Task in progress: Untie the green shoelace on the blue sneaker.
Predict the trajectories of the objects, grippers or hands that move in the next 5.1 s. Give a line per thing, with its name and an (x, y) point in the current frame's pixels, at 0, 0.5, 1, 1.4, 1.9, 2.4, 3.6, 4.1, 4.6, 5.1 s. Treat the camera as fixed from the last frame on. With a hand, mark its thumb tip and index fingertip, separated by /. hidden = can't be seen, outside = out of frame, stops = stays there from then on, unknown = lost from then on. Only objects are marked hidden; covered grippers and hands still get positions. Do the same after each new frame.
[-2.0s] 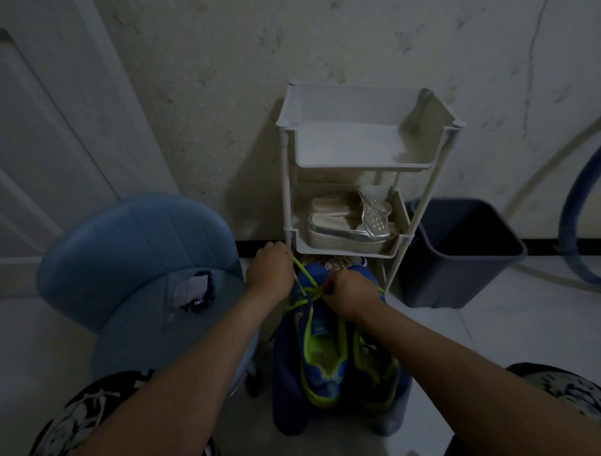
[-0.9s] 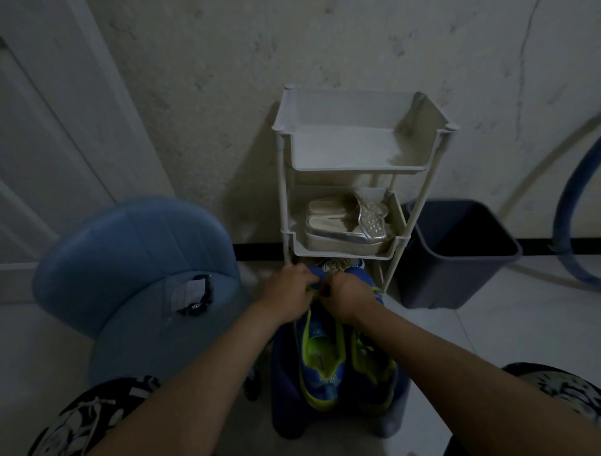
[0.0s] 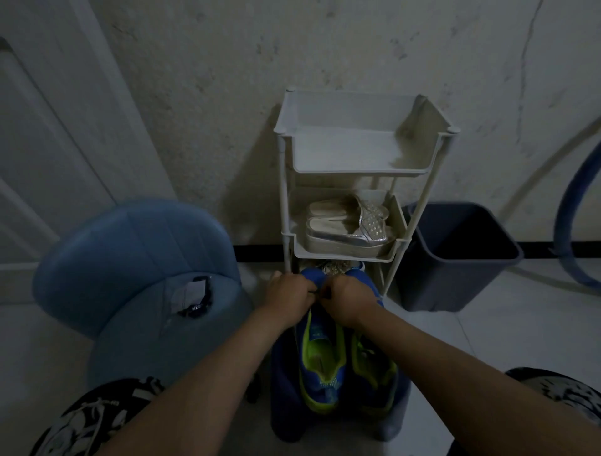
left hand: (314, 293)/(314, 295) (281, 274)/(282, 275) (302, 287)/(302, 288) (297, 293)/(299, 291) (313, 308)/(312, 289) (310, 297)/(309, 301) (313, 300)/(312, 302) stops
right hand: (320, 294)/(322, 296) (322, 297)/(322, 294) (322, 295)/(321, 294) (319, 301)/(313, 296) (324, 287)/(328, 287) (321, 297)/(314, 290) (345, 253)/(340, 261) (316, 294)/(315, 292) (335, 277)/(326, 255) (335, 262)/(331, 266)

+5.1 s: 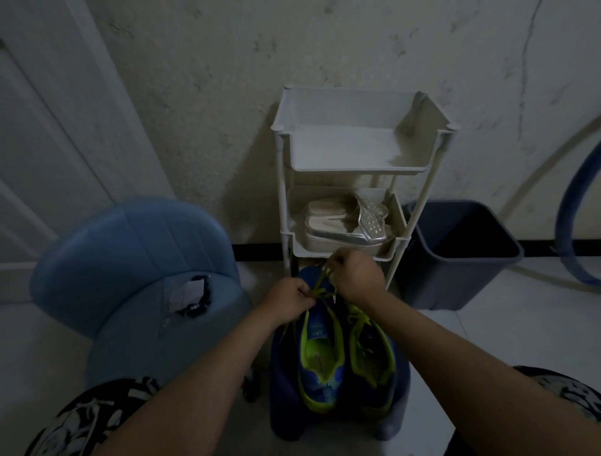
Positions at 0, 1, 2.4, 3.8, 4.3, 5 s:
green shoelace: (319, 287) (321, 292) (309, 291) (306, 291) (312, 289) (312, 289)
left hand: (314, 303)/(311, 302) (308, 303)/(311, 303) (298, 283)/(299, 287) (300, 277)/(305, 282) (311, 287)/(318, 277) (304, 282)/(319, 271)
right hand: (333, 261)/(330, 265) (342, 261)/(342, 263) (321, 299)/(314, 284) (316, 293)/(315, 296) stops

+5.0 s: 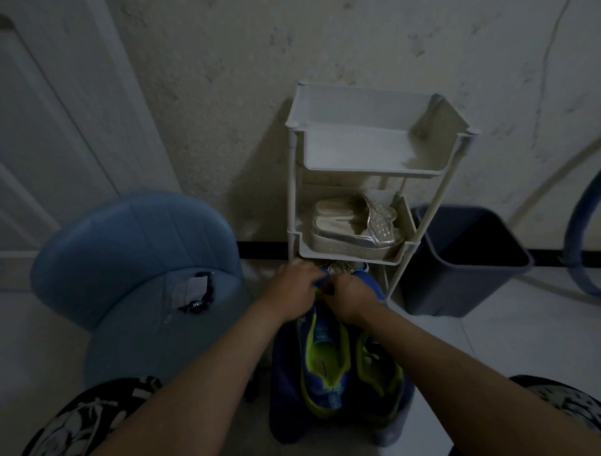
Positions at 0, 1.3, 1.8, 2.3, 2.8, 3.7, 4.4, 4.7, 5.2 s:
green shoelace: (318, 291) (307, 288) (318, 292) (300, 293) (314, 294) (318, 293) (325, 284) (322, 295) (325, 287)
left hand: (311, 284)/(326, 273) (285, 261)/(290, 260) (318, 289)/(322, 287) (265, 252)/(272, 257) (314, 301)/(312, 295) (316, 298)/(316, 298) stops
right hand: (322, 292)/(324, 296) (323, 295)/(322, 296) (322, 291)/(323, 296) (322, 295)/(322, 297) (319, 290)/(320, 289) (322, 294)/(316, 283) (331, 284)/(320, 267) (326, 291)/(327, 293) (329, 286)/(318, 264)

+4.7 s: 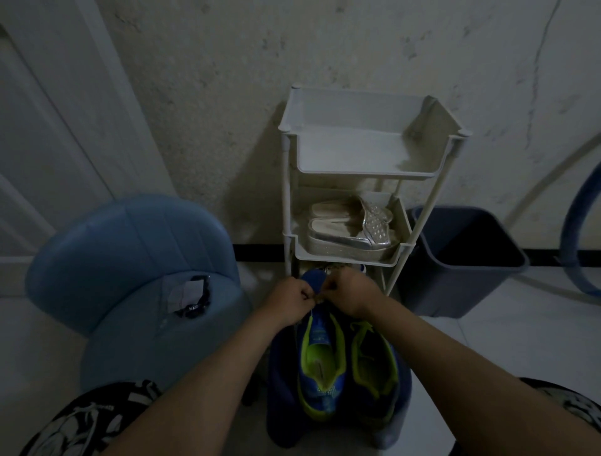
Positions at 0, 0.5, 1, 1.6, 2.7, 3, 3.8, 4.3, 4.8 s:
green shoelace: (317, 297) (320, 290) (321, 286) (316, 298) (324, 284) (315, 295) (321, 289) (321, 296) (320, 296)
left hand: (313, 301)/(314, 302) (313, 300)/(311, 303) (311, 302)/(314, 304) (318, 310)/(315, 306) (314, 298)/(315, 302) (311, 300)/(309, 308) (314, 298)/(313, 306) (311, 299)/(313, 289) (313, 297)/(319, 290)
right hand: (322, 293)/(323, 296) (324, 289)/(313, 266) (335, 263)/(334, 267) (321, 292)/(321, 295) (345, 251)/(342, 255) (320, 290)/(309, 276) (336, 274)/(330, 242) (342, 278)/(340, 273) (335, 294)/(335, 286)

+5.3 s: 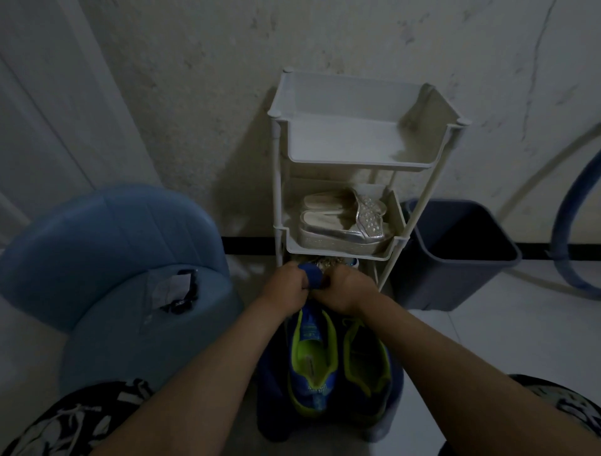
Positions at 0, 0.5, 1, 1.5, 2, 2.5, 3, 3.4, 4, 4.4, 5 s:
green shoelace: (310, 292) (311, 292) (304, 289) (303, 286) (299, 276) (302, 277) (303, 269) (302, 273) (306, 263) (304, 265) (305, 269)
left hand: (304, 286)/(305, 285) (297, 284)/(297, 279) (298, 286)/(298, 288) (297, 284)/(299, 287) (297, 282)/(298, 285) (298, 273)/(299, 277) (305, 274)/(308, 275) (299, 267)/(304, 272) (305, 257)/(307, 261) (287, 246)/(290, 257) (304, 257)/(306, 261)
right hand: (311, 291)/(323, 288) (319, 296)/(320, 288) (310, 284)/(310, 281) (311, 280)/(309, 268) (302, 274)/(305, 279) (314, 283)/(312, 281) (308, 266)/(309, 268) (316, 282)/(315, 283) (309, 268)/(310, 270) (316, 277)/(315, 286) (308, 273)/(306, 274)

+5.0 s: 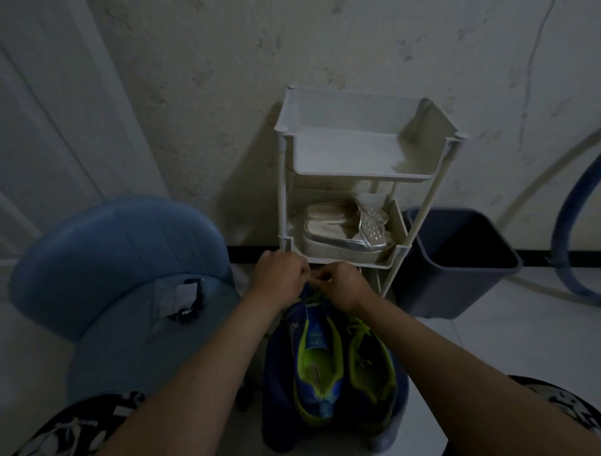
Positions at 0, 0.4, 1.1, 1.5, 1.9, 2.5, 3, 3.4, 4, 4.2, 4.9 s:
green shoelace: (310, 277) (303, 268) (308, 273) (301, 266) (312, 278) (304, 272) (288, 263) (300, 278) (313, 281) (319, 269) (313, 250)
left hand: (309, 266)/(311, 270) (280, 235)/(281, 239) (299, 255)/(303, 262) (277, 232)/(285, 237) (315, 274)/(325, 265) (300, 259)/(304, 265) (266, 236)/(274, 245) (288, 279)/(294, 271) (312, 302)/(311, 285) (311, 298)/(310, 290) (303, 237)/(312, 245)
right hand: (313, 282)/(311, 283) (318, 290)/(317, 293) (311, 285)/(310, 285) (318, 288)/(316, 290) (317, 279)/(312, 278) (309, 297)/(317, 292) (322, 303)/(318, 278) (311, 296)/(305, 276) (329, 265)/(328, 263) (342, 242)/(337, 248) (312, 281)/(311, 288)

